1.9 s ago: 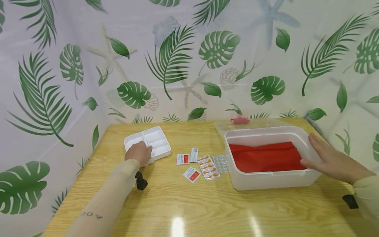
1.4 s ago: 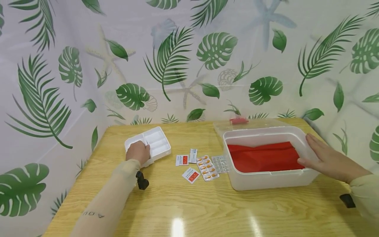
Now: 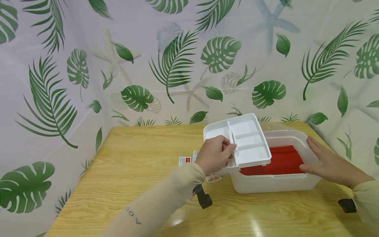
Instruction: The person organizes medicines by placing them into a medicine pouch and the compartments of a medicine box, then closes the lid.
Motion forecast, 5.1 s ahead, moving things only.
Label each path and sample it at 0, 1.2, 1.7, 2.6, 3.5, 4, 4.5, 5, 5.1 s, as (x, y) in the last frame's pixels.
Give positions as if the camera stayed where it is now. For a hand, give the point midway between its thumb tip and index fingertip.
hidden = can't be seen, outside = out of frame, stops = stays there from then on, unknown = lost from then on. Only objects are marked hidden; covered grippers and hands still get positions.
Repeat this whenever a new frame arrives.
white compartment tray: (237, 142) (265, 145) (264, 148) (262, 153) (256, 152) (241, 152) (227, 152) stops
white plastic medicine box: (274, 163) (274, 163) (274, 163) (274, 163) (270, 162) (255, 162) (241, 162) stops
white and blue bandage packet: (195, 155) (195, 155) (195, 155) (195, 155) (195, 155) (185, 156) (181, 158) (177, 159) (177, 159)
silver blister pack of small pills: (221, 164) (221, 164) (221, 164) (221, 164) (213, 167) (209, 168) (193, 165) stops
blister pack of orange capsules: (213, 178) (213, 178) (213, 178) (213, 178) hidden hidden (185, 180) (181, 169) (181, 169)
red and white wipe packet: (185, 161) (185, 161) (185, 161) (185, 161) (185, 161) (178, 158) (173, 155) stops
left hand: (235, 145) (261, 148) (261, 148) (260, 154) (239, 161) (224, 161) (210, 159) (178, 148) (176, 150)
right hand: (300, 148) (301, 148) (300, 147) (298, 146) (278, 154) (263, 155) (249, 155) (255, 146) (257, 143)

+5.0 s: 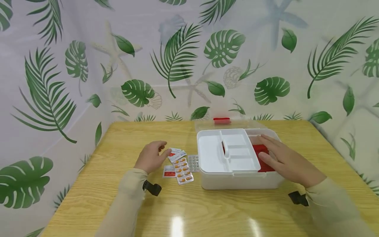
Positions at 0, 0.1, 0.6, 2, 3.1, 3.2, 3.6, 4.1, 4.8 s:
white and blue bandage packet: (178, 156) (178, 156) (178, 155) (181, 154) (195, 136) (202, 138) (226, 141) (236, 148) (240, 150)
left hand: (178, 145) (177, 147) (180, 155) (180, 153) (192, 135) (197, 135) (220, 137) (229, 140) (234, 142)
right hand: (257, 145) (260, 142) (260, 143) (277, 150) (275, 149) stops

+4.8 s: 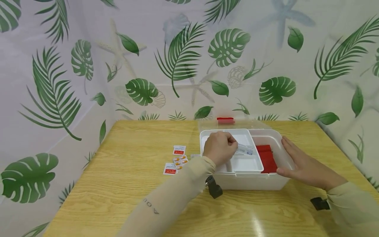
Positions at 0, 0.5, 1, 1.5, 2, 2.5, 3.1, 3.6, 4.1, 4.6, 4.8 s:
silver blister pack of small pills: (195, 157) (195, 157) (195, 157) (195, 157) (195, 157) (195, 164) (198, 161) (198, 156) (194, 155) (189, 143) (185, 135)
left hand: (237, 142) (236, 145) (236, 145) (220, 133) (193, 148) (201, 158) (202, 160) (202, 155) (200, 146) (194, 136) (191, 130)

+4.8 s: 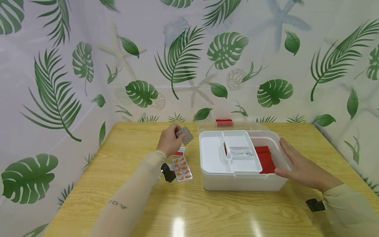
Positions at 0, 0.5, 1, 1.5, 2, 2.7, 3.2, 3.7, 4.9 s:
silver blister pack of small pills: (185, 136) (182, 120) (200, 118) (221, 126) (229, 134) (237, 140) stops
left hand: (190, 132) (185, 116) (199, 118) (217, 122) (225, 128) (230, 135) (217, 126) (182, 146) (184, 158)

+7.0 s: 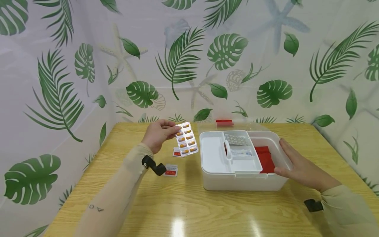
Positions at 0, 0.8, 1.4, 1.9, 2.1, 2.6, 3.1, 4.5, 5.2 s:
blister pack of orange capsules: (187, 139) (212, 149) (211, 155) stops
left hand: (185, 127) (211, 133) (212, 140) (212, 142) (212, 141) (212, 140) (188, 144) (175, 160) (178, 162)

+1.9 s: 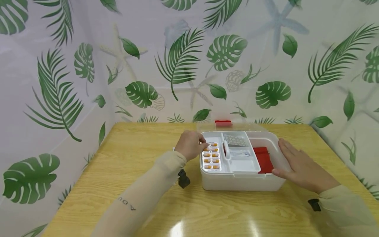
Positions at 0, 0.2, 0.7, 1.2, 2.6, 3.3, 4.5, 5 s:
left hand: (211, 142) (211, 141) (211, 140) (187, 144) (174, 160) (177, 162) (179, 165) (179, 166)

